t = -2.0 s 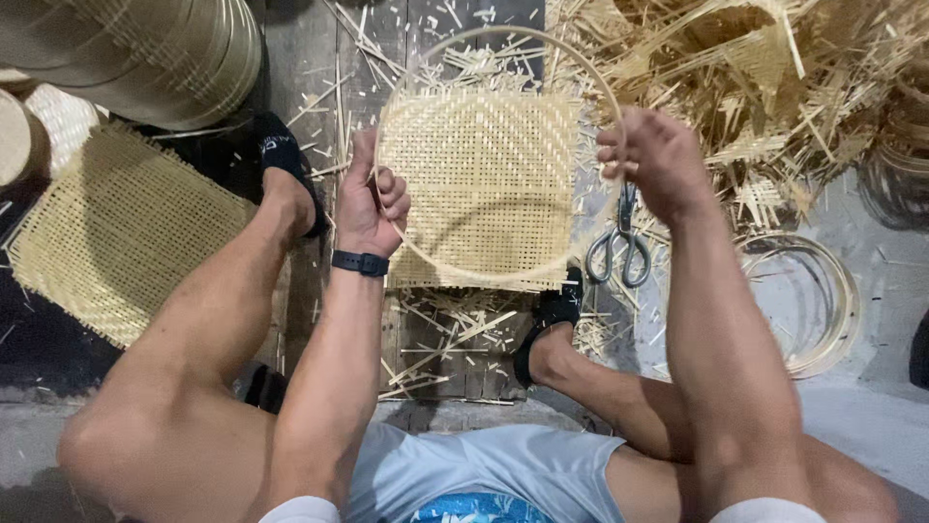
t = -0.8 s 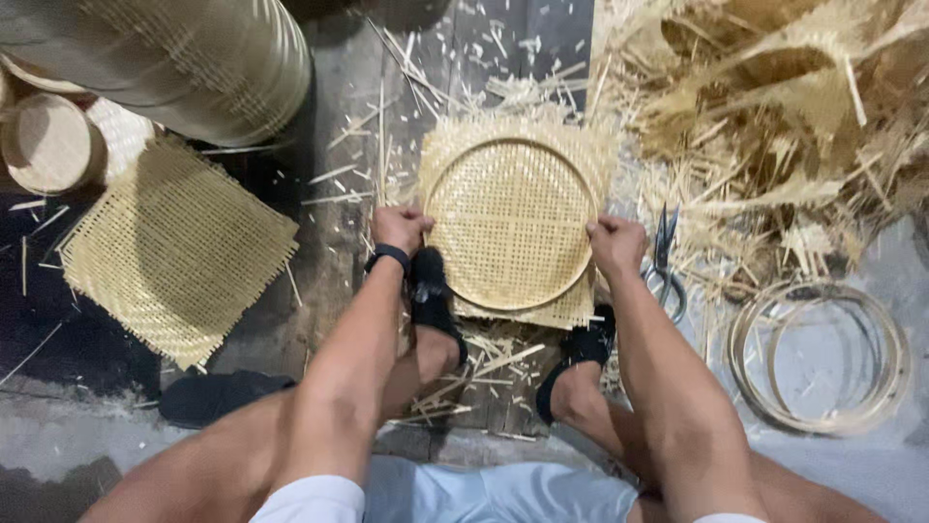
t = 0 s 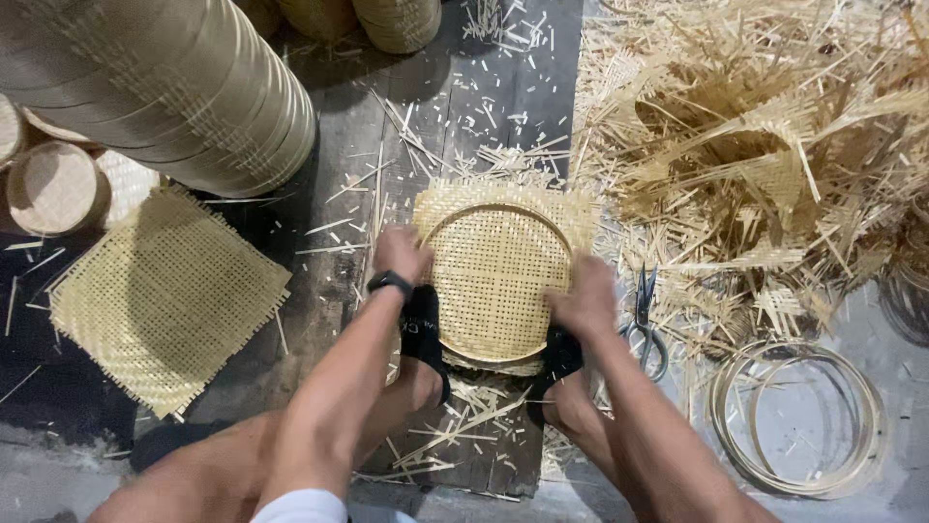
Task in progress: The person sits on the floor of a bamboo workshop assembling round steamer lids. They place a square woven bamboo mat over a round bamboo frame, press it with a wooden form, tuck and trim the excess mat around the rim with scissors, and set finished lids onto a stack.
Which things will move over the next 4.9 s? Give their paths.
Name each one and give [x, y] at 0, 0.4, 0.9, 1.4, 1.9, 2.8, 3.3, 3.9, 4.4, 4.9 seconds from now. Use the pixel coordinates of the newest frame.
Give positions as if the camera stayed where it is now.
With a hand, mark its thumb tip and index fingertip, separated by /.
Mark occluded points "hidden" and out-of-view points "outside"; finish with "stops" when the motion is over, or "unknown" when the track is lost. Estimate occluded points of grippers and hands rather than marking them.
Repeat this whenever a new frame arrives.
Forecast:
thin bamboo hoop: [496, 283] [506, 288] [500, 301] [493, 306] [489, 305] [492, 277] [502, 255] [492, 305] [491, 309] [491, 296]
woven bamboo mat: [499, 276] [506, 280] [500, 295] [494, 304] [490, 303] [493, 273] [502, 255] [495, 303] [493, 310] [496, 297]
metal scissors: [642, 328] [642, 328] [642, 328] [642, 328] [642, 328] [642, 328] [642, 328] [642, 328] [642, 328] [635, 358]
left hand: [436, 253]/[425, 240] [496, 209]/[493, 207] [498, 203]/[488, 222] [501, 207]/[485, 227] [450, 217]/[438, 235] [402, 242]/[401, 264] [382, 230]/[409, 227] [473, 298]/[433, 267] [467, 307]/[447, 264] [533, 337]/[520, 269]
right hand: [539, 302]/[558, 273] [459, 369]/[467, 313] [518, 215]/[519, 214] [556, 235]/[554, 250] [555, 237]/[549, 252] [615, 298]/[623, 299] [626, 272]/[595, 265] [526, 296]/[547, 264] [521, 302]/[530, 265] [615, 378]/[639, 374]

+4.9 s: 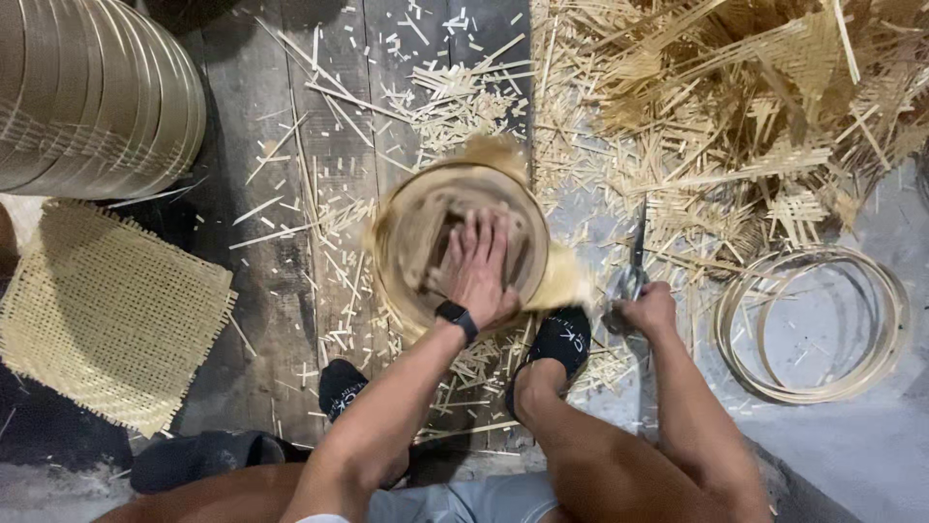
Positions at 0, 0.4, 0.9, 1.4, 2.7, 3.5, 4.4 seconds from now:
thin bamboo hoop: [462, 244] [462, 243] [463, 241] [461, 245] [460, 259] [463, 267] [447, 259]
woven bamboo mat: [467, 244] [465, 247] [464, 246] [461, 249] [456, 254] [459, 261] [445, 255]
round wooden form: [462, 245] [462, 244] [463, 243] [461, 247] [460, 259] [463, 267] [447, 259]
metal scissors: [634, 276] [591, 280] [559, 234] [588, 248] [568, 235] [571, 249] [550, 229]
left hand: [516, 282]/[489, 209] [510, 281]/[517, 221] [497, 281]/[525, 232] [471, 302]/[519, 271] [515, 275]/[467, 208] [504, 300]/[494, 232] [498, 269]/[441, 229]
right hand: [614, 301]/[640, 292] [578, 299]/[601, 297] [571, 254]/[600, 241] [572, 250]/[606, 247] [567, 248]/[594, 240] [571, 260]/[591, 248] [553, 246]/[578, 221]

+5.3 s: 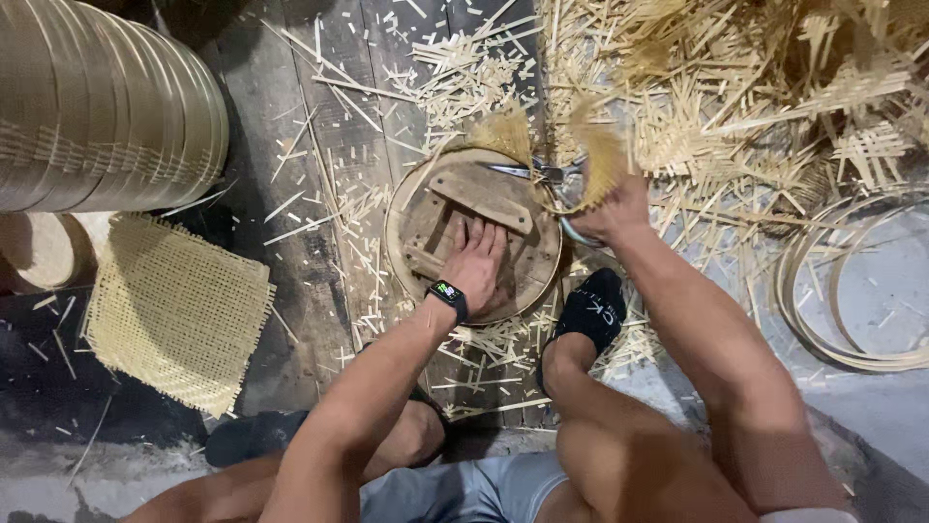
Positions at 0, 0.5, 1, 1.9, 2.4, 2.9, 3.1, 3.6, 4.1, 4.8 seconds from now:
thin bamboo hoop: [475, 235] [471, 236] [471, 233] [470, 238] [470, 239] [476, 250] [478, 243] [479, 232] [485, 214] [482, 161]
woven bamboo mat: [475, 232] [471, 236] [471, 233] hidden hidden hidden hidden hidden hidden [482, 157]
round wooden form: [475, 235] [471, 236] [471, 233] [470, 238] [470, 240] [477, 250] [476, 245] [476, 232] [482, 216] [488, 181]
metal scissors: [553, 183] [565, 186] [578, 187] [656, 255] [668, 182] [648, 190] stops
left hand: [500, 283]/[497, 225] [479, 285]/[496, 228] [526, 270]/[490, 191] [516, 290]/[503, 208] [470, 148]/[460, 140] [509, 158]/[493, 155] [462, 145]/[452, 158] [407, 187]/[400, 190] [453, 299]/[440, 297] [442, 237]/[418, 204]
right hand: [579, 201]/[596, 181] [583, 202]/[606, 181] [592, 193]/[609, 179] [650, 269]/[674, 269] [653, 229]/[685, 217] [555, 239]/[561, 244] [557, 252]/[563, 255] [562, 243]/[570, 235] [564, 247]/[571, 249] [557, 154]/[520, 145]

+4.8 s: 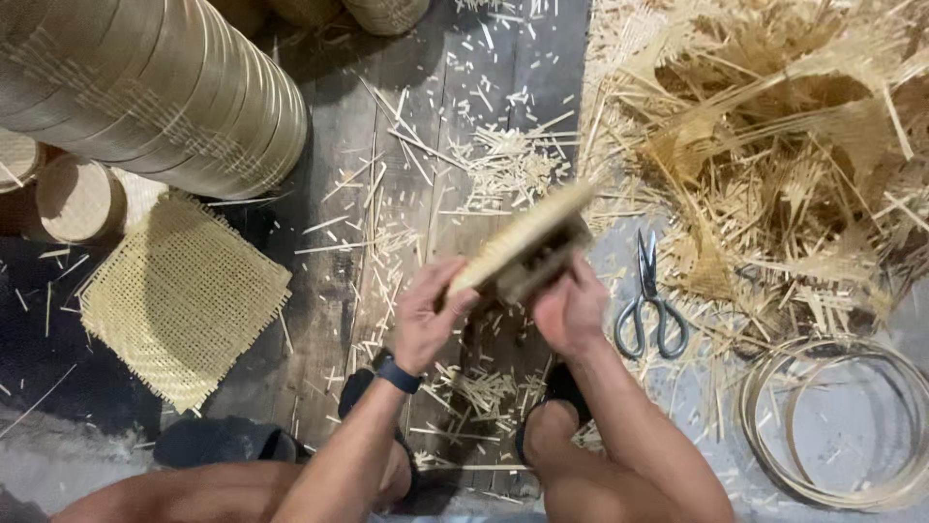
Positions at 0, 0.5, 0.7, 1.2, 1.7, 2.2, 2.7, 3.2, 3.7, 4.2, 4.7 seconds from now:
thin bamboo hoop: [520, 240] [476, 192] [468, 216] [500, 276] [504, 246] [516, 227] [522, 224] [504, 210] [505, 208] [498, 219] [499, 218]
woven bamboo mat: [520, 237] [476, 192] [468, 216] [500, 276] [505, 246] [516, 227] [523, 223] [506, 209] [506, 207] [498, 219] [499, 218]
round wooden form: [534, 254] [558, 313] [521, 285] [511, 273] stops
left hand: [473, 292]/[458, 260] [382, 179]/[392, 185] [364, 173]/[370, 198] [497, 248]/[477, 222] [515, 348]/[530, 314] [493, 331]/[514, 303] [493, 323]/[507, 299] [494, 316]/[509, 289] [490, 303]/[503, 285] [498, 327]/[497, 289] [479, 323]/[507, 297]
right hand: [580, 250]/[549, 236] [602, 297]/[571, 286] [590, 292]/[561, 280] [587, 338]/[586, 325] [589, 323]/[586, 327] [588, 314]/[588, 320] [587, 308]/[589, 314] [587, 304]/[590, 308] [588, 315]/[588, 320] [589, 329]/[589, 336] [588, 328]/[586, 334]

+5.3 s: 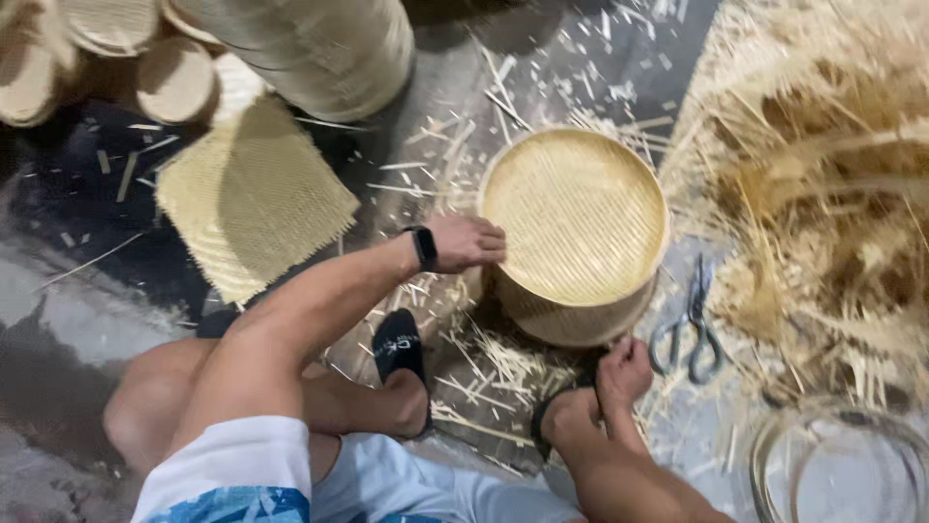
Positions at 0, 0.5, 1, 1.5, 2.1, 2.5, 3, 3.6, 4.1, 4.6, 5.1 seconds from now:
woven bamboo mat: [255, 200] [255, 200] [255, 200] [255, 200] [250, 187] [245, 181] [572, 235] [571, 276] [559, 258] [608, 259] [548, 268]
right hand: [625, 336]/[623, 340] [624, 326]/[624, 335] [623, 329]/[624, 333] [624, 326]/[626, 331] [623, 333]/[628, 339] [624, 331]/[627, 335] [699, 327]/[675, 322] [629, 326]/[633, 325] [556, 313]/[581, 275] [545, 320]/[563, 281] [592, 331]/[614, 300]

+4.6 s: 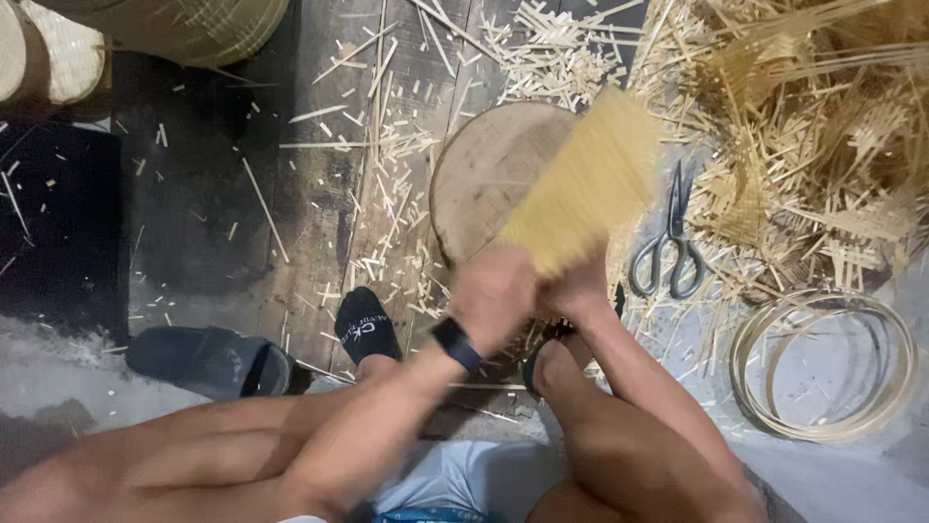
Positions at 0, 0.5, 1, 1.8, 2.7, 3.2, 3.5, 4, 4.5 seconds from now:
woven bamboo mat: [581, 186] [515, 202] [525, 194] stops
thin bamboo hoop: hidden hidden [821, 370] [696, 237] [577, 257] [562, 207] [525, 187] stops
left hand: [521, 269]/[520, 269] [431, 198]/[393, 168] [595, 328]/[615, 316] [536, 110]/[574, 136] [462, 138]/[439, 175] [410, 118]/[413, 162] [416, 148]/[414, 141] [428, 182]/[425, 168] [431, 180]/[423, 170]
right hand: [518, 260]/[532, 214] [570, 262]/[590, 225] [722, 361]/[735, 363] [804, 394]/[776, 365] [741, 191]/[739, 236] [744, 202]/[708, 227] [634, 206]/[649, 179] [617, 214]/[627, 204] [615, 221]/[623, 214]

